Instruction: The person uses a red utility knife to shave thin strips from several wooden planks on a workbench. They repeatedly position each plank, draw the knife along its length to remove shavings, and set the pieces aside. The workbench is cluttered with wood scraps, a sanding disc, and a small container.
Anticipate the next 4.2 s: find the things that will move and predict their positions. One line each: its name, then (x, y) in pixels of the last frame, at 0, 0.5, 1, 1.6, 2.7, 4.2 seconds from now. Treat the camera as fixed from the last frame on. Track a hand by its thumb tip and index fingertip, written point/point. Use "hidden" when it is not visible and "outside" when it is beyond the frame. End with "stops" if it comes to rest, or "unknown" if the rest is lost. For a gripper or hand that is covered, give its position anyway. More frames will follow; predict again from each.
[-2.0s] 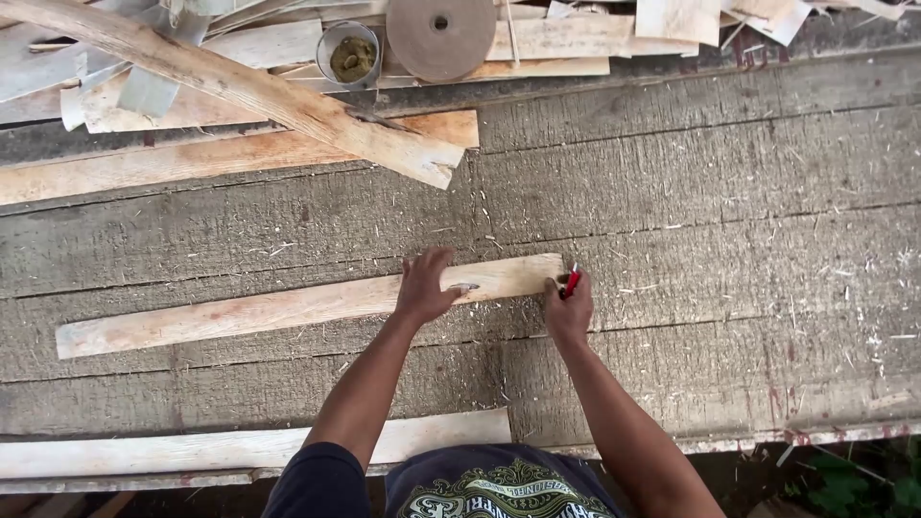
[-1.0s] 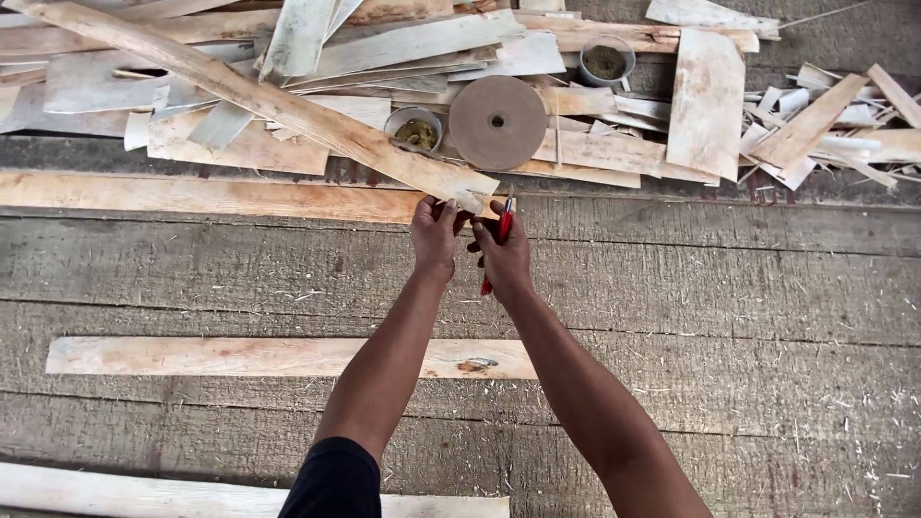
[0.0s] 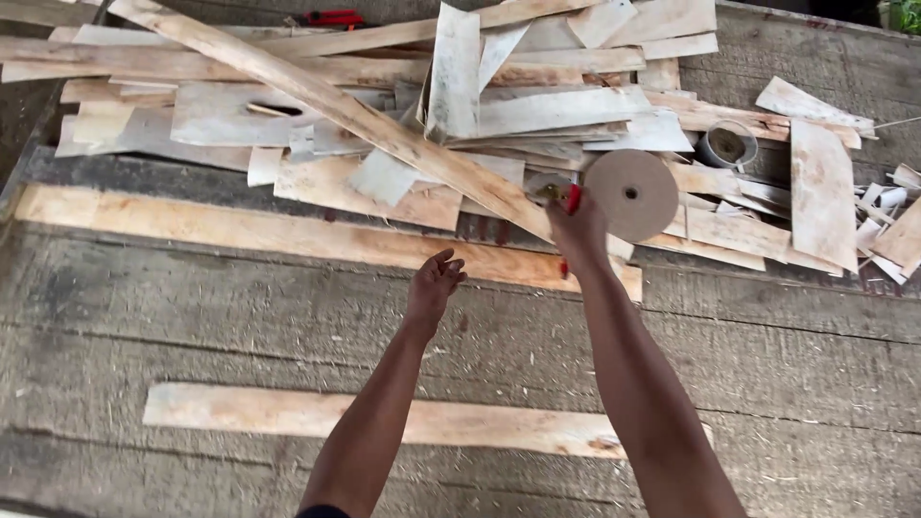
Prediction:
red utility knife: (570, 219) (482, 156) (541, 357) outside outside outside
short white veneer piece with gray stains: (455, 72) (451, 72) (546, 212) (625, 426) (692, 461) (686, 456)
left hand: (456, 263)/(451, 251) (420, 251)/(423, 242) (499, 302)/(502, 296) (598, 466)/(591, 441) (707, 501)/(696, 439) (698, 494)/(692, 432)
right hand: (551, 202)/(564, 195) (466, 135)/(475, 128) (545, 325)/(544, 324) outside outside outside

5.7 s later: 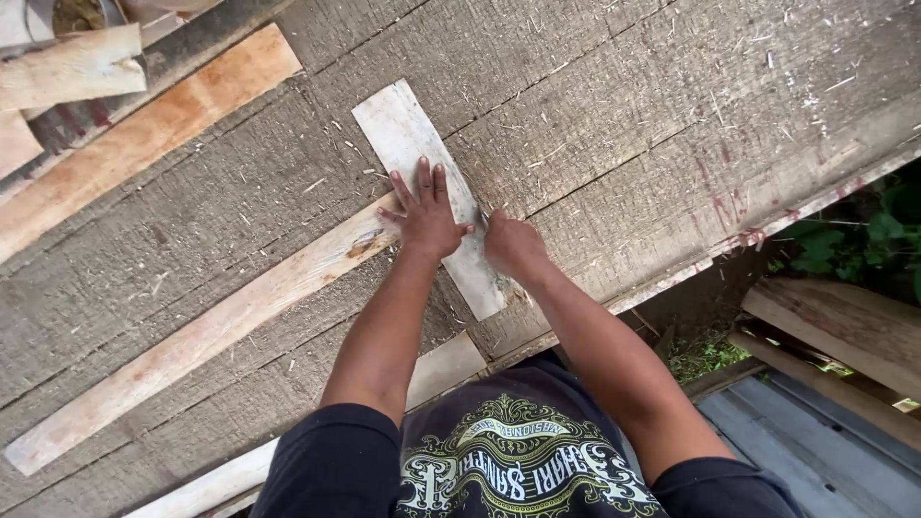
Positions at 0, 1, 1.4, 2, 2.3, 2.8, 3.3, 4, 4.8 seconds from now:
red utility knife: (497, 235) (467, 187) (499, 238) (465, 183) (474, 194) (504, 230) (465, 185) (506, 229) (497, 195)
right hand: (490, 239)/(494, 242) (458, 189)/(469, 194) (498, 246)/(504, 246) (457, 180)/(467, 184) (470, 205)/(475, 217) (479, 207)/(492, 214) (458, 181)/(462, 186) (486, 204)/(493, 211) (478, 199)/(492, 200)

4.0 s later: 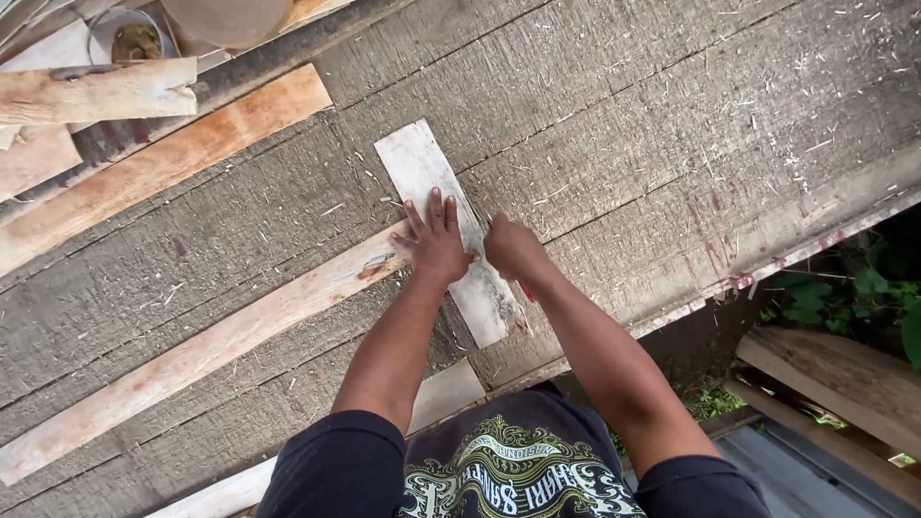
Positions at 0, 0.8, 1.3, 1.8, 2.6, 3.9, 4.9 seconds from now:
red utility knife: (508, 259) (501, 226) (483, 214) (508, 239) (597, 367) (384, 260) (414, 263)
long wood strip with a dark knot: (233, 331) (233, 331) (233, 331) (233, 331) (233, 331) (233, 331) (202, 364)
short white veneer piece with gray stains: (448, 232) (448, 233) (448, 235) (445, 234) (439, 220) (275, 283) (281, 199)
left hand: (474, 258)/(448, 200) (473, 258)/(447, 201) (473, 260)/(447, 203) (471, 260)/(445, 202) (472, 312)/(459, 262) (337, 306)/(341, 299) (341, 322)/(322, 280)
right hand: (491, 234)/(496, 242) (483, 229)/(496, 231) (470, 221)/(482, 223) (491, 232)/(501, 239) (593, 351)/(599, 352) (390, 271)/(374, 251) (420, 286)/(397, 247)

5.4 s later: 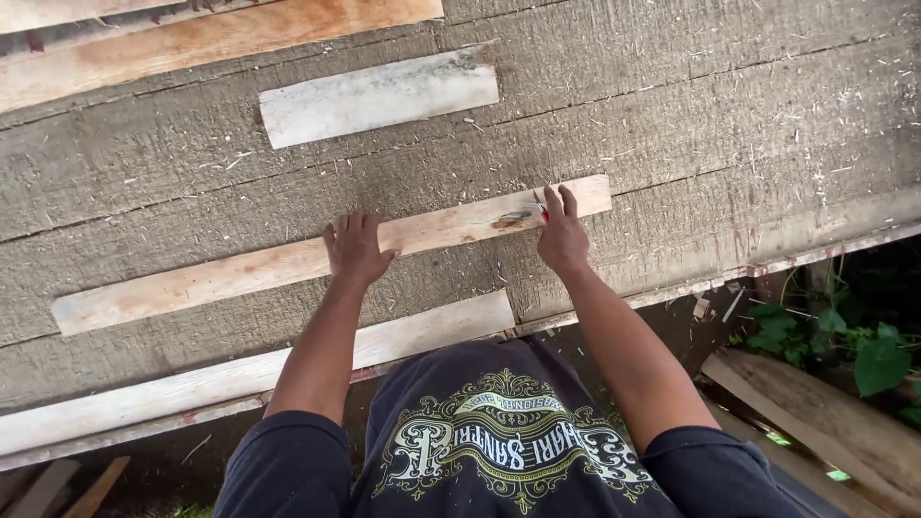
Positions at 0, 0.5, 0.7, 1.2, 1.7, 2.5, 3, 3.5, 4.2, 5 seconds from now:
red utility knife: (545, 217) (506, 258) (482, 261) (536, 225) (474, 257) (519, 232) (529, 248) (577, 273) (683, 272) (709, 283)
long wood strip with a dark knot: (334, 255) (349, 255) (415, 243) (495, 205) (504, 194) (584, 169) (645, 168) (714, 213) (801, 227) (836, 229)
left hand: (395, 253)/(379, 221) (405, 242)/(398, 235) (449, 228)/(447, 206) (392, 274)/(383, 215) (438, 248)/(429, 196) (332, 249)/(331, 240) (407, 257)/(398, 243) (460, 269)/(452, 255) (534, 290)/(528, 274) (596, 280)/(565, 261)
right hand: (544, 234)/(545, 192) (495, 234)/(506, 241) (476, 227)/(485, 234) (541, 198)/(546, 203) (466, 227)/(479, 227) (524, 204)/(534, 207) (528, 222)/(539, 226) (583, 248)/(591, 254) (671, 276)/(672, 283) (672, 282)/(685, 254)

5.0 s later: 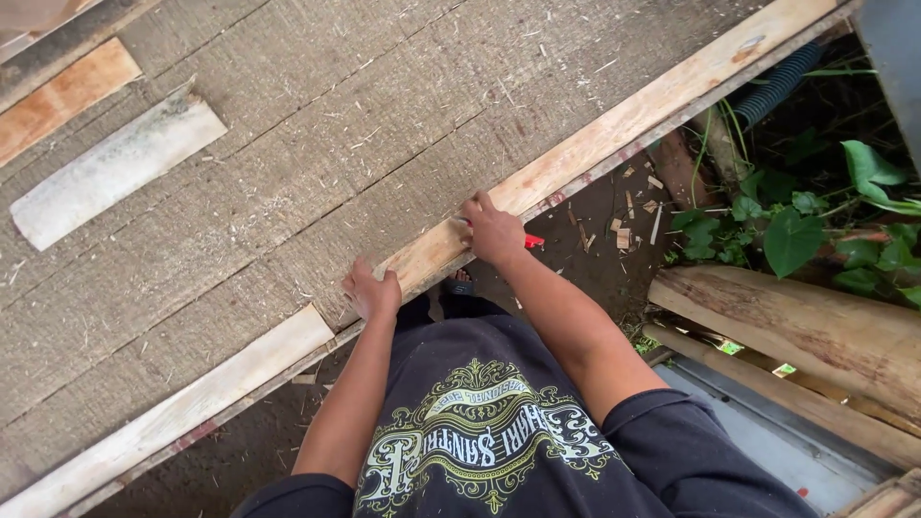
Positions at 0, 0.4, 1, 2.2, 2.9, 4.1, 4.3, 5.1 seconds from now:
red utility knife: (501, 235) (500, 229) (516, 218) (550, 218) (450, 261) (440, 220) stops
long wood strip with a dark knot: (604, 137) (593, 139) (617, 124) (653, 114) (575, 158) (566, 149) stops
long white wood strip: (166, 420) (166, 420) (166, 420) (166, 420) (98, 470) (134, 438) (139, 436) (149, 435)
left hand: (391, 270)/(361, 261) (375, 282)/(375, 274) (379, 263)/(376, 263) (422, 244)/(420, 240) (321, 347)/(306, 319) (327, 337)/(311, 310) stops
right hand: (464, 247)/(467, 215) (470, 244)/(470, 211) (481, 234)/(488, 200) (528, 213)/(524, 181) (444, 265)/(428, 238) (446, 252)/(440, 218) stops

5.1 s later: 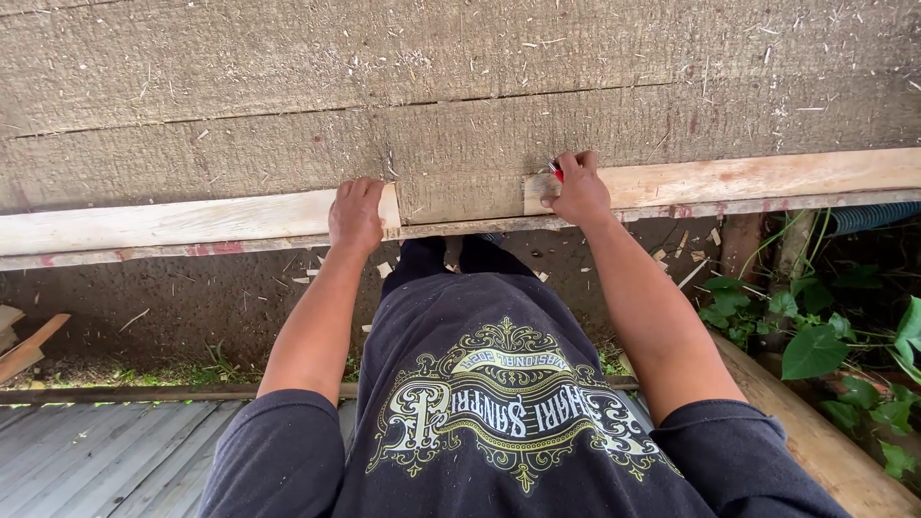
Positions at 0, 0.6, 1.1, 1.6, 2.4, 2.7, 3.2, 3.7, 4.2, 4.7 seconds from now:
red utility knife: (560, 176) (560, 175) (558, 174) (554, 164) (470, 142) (469, 148) (497, 158) (423, 12) outside outside
long wood strip with a dark knot: (774, 177) (779, 176) (778, 177) (763, 176) (702, 174) (702, 174) (702, 174) (702, 174) (702, 174) hidden
long white wood strip: (166, 223) (165, 222) (169, 222) (109, 238) stops
left hand: (380, 222)/(381, 186) (380, 214)/(380, 185) (377, 211)/(378, 186) (381, 216)/(382, 189) (354, 198)/(366, 185) (360, 189)/(366, 188) (325, 139)/(336, 126) (230, 10)/outside outside outside
right hand: (543, 206)/(559, 168) (544, 206)/(560, 168) (549, 203)/(559, 167) (546, 187)/(560, 166) (460, 171)/(481, 143) (460, 170)/(480, 147) (468, 150)/(489, 146) (398, 20)/(427, 21) outside outside

